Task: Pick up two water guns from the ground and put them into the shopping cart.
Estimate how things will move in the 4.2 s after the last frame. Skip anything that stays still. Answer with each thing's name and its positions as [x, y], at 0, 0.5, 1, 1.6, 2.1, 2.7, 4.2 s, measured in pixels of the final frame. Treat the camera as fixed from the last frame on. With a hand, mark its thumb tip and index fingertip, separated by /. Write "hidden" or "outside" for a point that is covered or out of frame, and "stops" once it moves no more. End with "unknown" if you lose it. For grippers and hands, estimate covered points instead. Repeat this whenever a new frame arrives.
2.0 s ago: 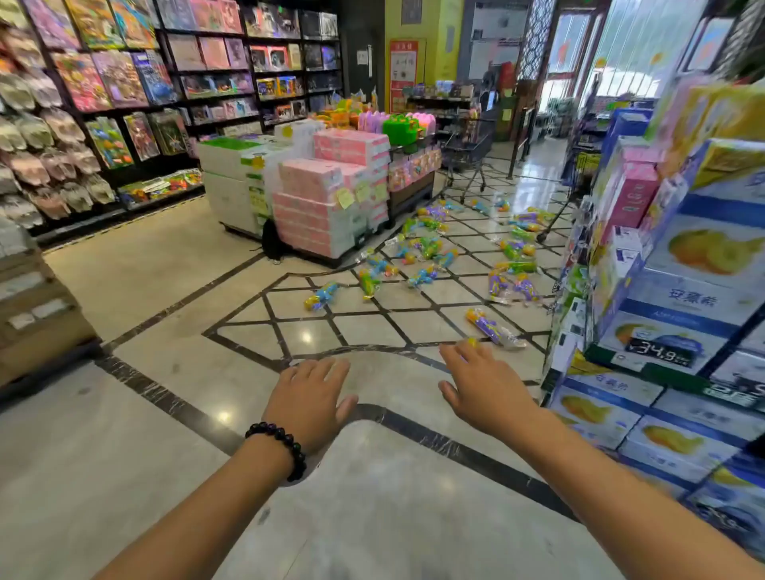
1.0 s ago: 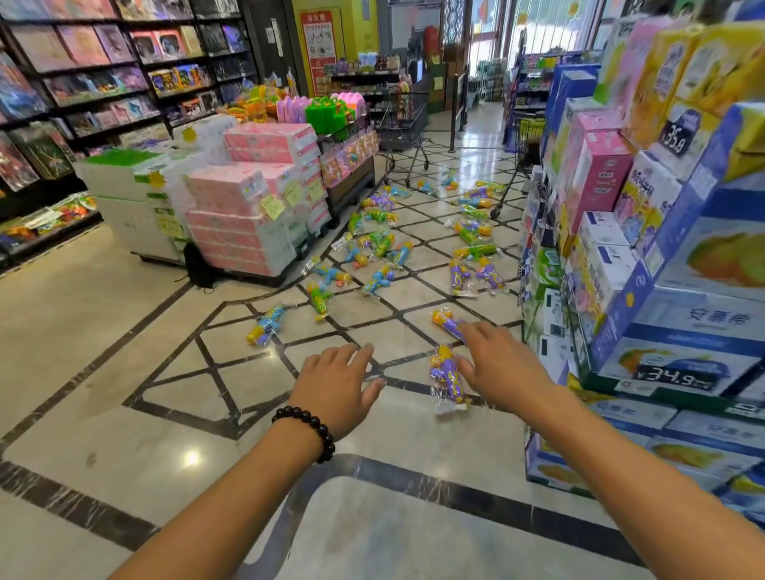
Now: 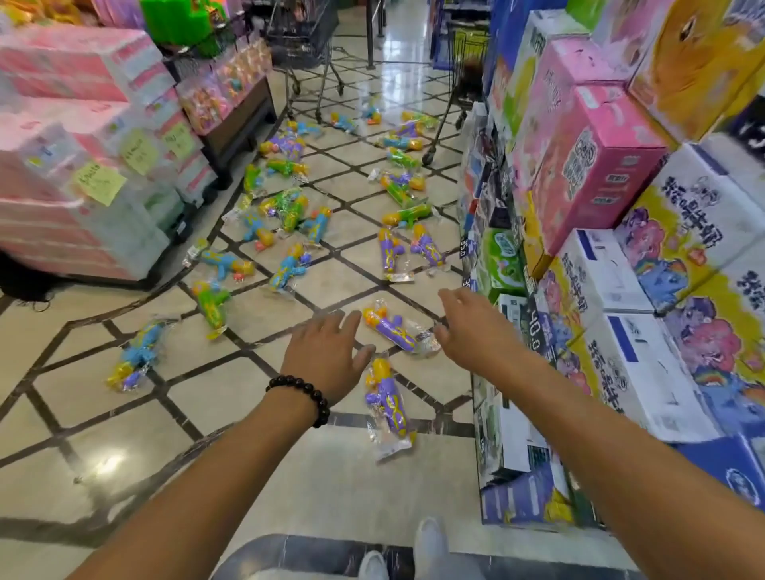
purple and yellow water gun: [386, 402] [386, 402] [386, 402] [386, 402] [387, 389] [386, 387] [289, 236]
purple and yellow water gun: [393, 330] [393, 330] [393, 330] [393, 330] [388, 328] [388, 327] [369, 203]
left hand: [370, 344]/[357, 314] [382, 305]/[368, 287] [379, 351]/[366, 342] [393, 386]/[374, 377] [397, 389]/[374, 379] [395, 389]/[374, 375] [303, 256]/[278, 218]
right hand: [437, 324]/[444, 294] [421, 285]/[425, 269] [402, 324]/[403, 310] [399, 345]/[402, 330] [395, 349]/[398, 330] [397, 346]/[398, 328] [376, 232]/[383, 198]

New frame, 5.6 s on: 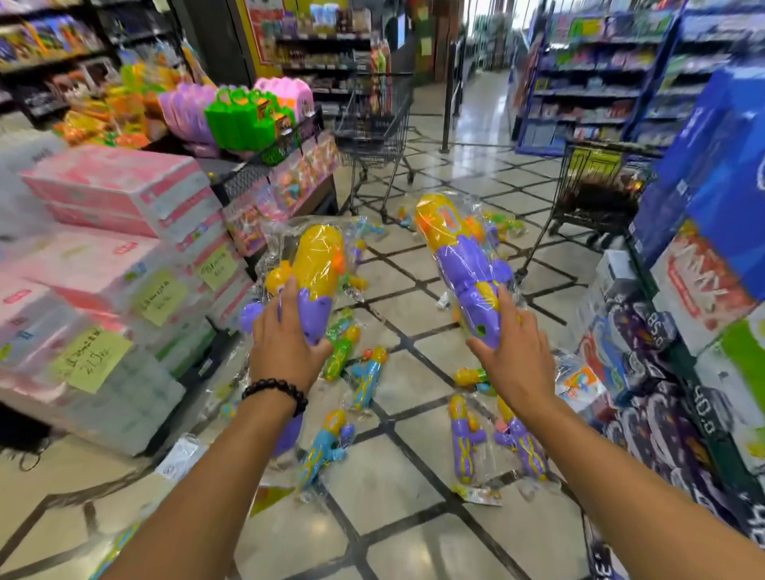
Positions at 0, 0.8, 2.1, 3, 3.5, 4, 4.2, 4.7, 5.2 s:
purple and yellow water gun: [307, 325] [352, 159] [368, 72] [365, 78] [364, 113] [365, 139] [364, 145] [362, 150] [360, 142]
purple and yellow water gun: [467, 275] [431, 142] [404, 60] [382, 73] [377, 109] [378, 136] [377, 141] [372, 146] [370, 138]
left hand: [327, 337]/[285, 275] [362, 179]/[341, 143] [373, 84]/[358, 67] [369, 84]/[360, 72] [368, 114]/[360, 109] [368, 140]/[361, 134] [367, 146]/[360, 140] [365, 151]/[359, 144] [363, 143]/[357, 138]
right hand: [468, 334]/[506, 283] [429, 179]/[453, 151] [405, 81]/[414, 64] [377, 85]/[388, 79] [370, 116]/[382, 114] [371, 141]/[381, 138] [370, 147]/[380, 143] [364, 153]/[374, 146] [362, 143]/[373, 140]

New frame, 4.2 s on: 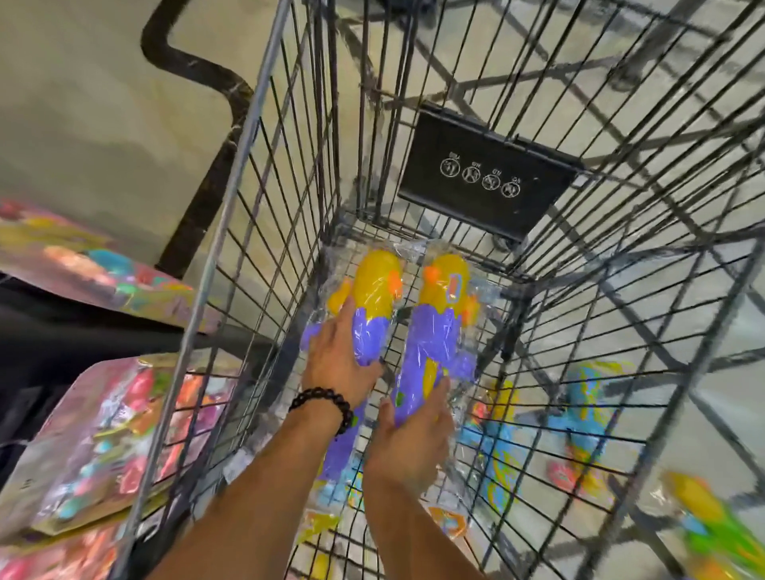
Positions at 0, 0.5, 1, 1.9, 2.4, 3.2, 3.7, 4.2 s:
purple and yellow water gun: [363, 347] [352, 341] [339, 343] [315, 410] [315, 410] hidden hidden hidden
purple and yellow water gun: [432, 340] [403, 335] [396, 337] [395, 409] [395, 409] hidden hidden hidden
left hand: [377, 362]/[348, 294] [365, 355]/[338, 296] [355, 362]/[328, 304] unknown
right hand: [388, 400]/[445, 377] [358, 396]/[411, 366] [350, 391]/[411, 363] unknown

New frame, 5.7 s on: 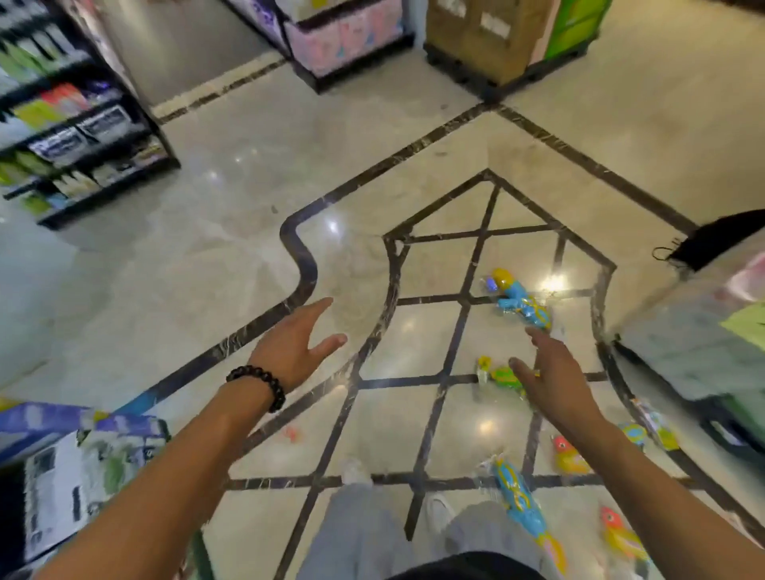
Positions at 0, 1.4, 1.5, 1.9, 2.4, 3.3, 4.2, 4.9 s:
blue and yellow water gun: [519, 299] [519, 299] [519, 299] [519, 299] [519, 299] [519, 299] [519, 303] [553, 292]
green and yellow water gun: [507, 375] [507, 375] [507, 375] [507, 375] [507, 375] [507, 375] [540, 385] [550, 382]
left hand: [344, 334]/[328, 296] [551, 150]/[587, 140] [567, 149]/[605, 141] [598, 144]/[636, 145] [597, 189]/[631, 193] [517, 300]/[536, 300] [514, 311]/[538, 307] [544, 297]/[575, 293]
right hand: [514, 365]/[531, 337] [566, 249]/[604, 269] [574, 237]/[613, 255] [591, 210]/[631, 224] [590, 245]/[626, 264] [524, 352]/[540, 369] [517, 367]/[542, 378] [523, 358]/[554, 372]

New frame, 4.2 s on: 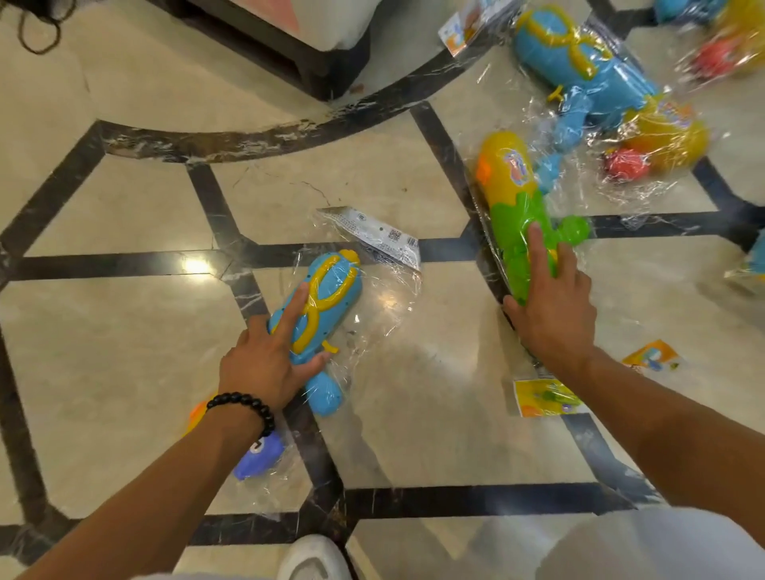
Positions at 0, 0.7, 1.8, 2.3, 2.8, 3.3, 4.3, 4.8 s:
blue and yellow water gun: [293, 341] [268, 236] hidden hidden hidden hidden hidden hidden
green and yellow water gun: [524, 233] outside hidden hidden hidden hidden hidden hidden
left hand: [330, 353]/[298, 286] [335, 273]/[262, 22] unknown
right hand: [506, 300]/[538, 226] outside unknown

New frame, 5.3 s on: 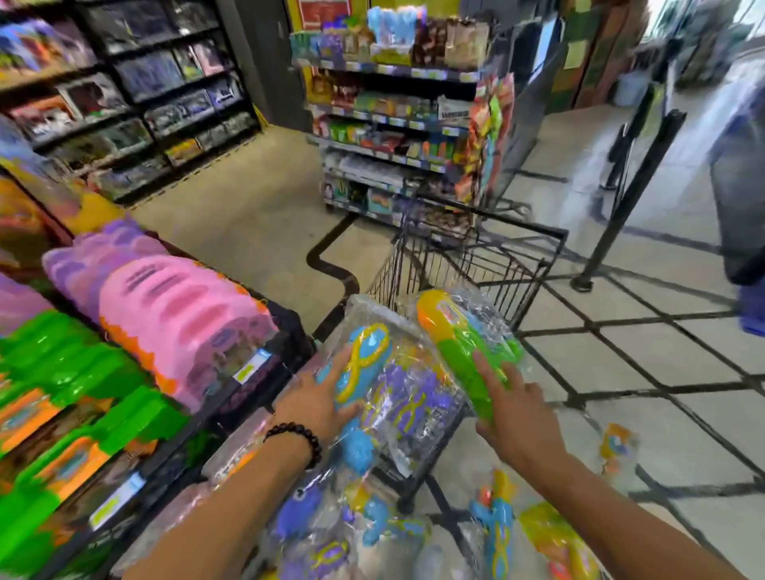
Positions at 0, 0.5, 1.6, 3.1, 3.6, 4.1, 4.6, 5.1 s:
blue and yellow water gun: [347, 385] [369, 339] [386, 367] [375, 373] [375, 373] [375, 373] hidden hidden
green and yellow water gun: [463, 354] [437, 319] [442, 378] [434, 397] [434, 397] hidden hidden hidden
left hand: [363, 405]/[348, 347] [378, 338]/[366, 302] [393, 362]/[383, 337] [404, 320]/[394, 308] [319, 458]/[305, 420] outside unknown
right hand: [472, 422]/[481, 348] [420, 342]/[441, 299] [411, 379]/[438, 364] [455, 316]/[452, 290] [396, 403]/[384, 376] outside unknown

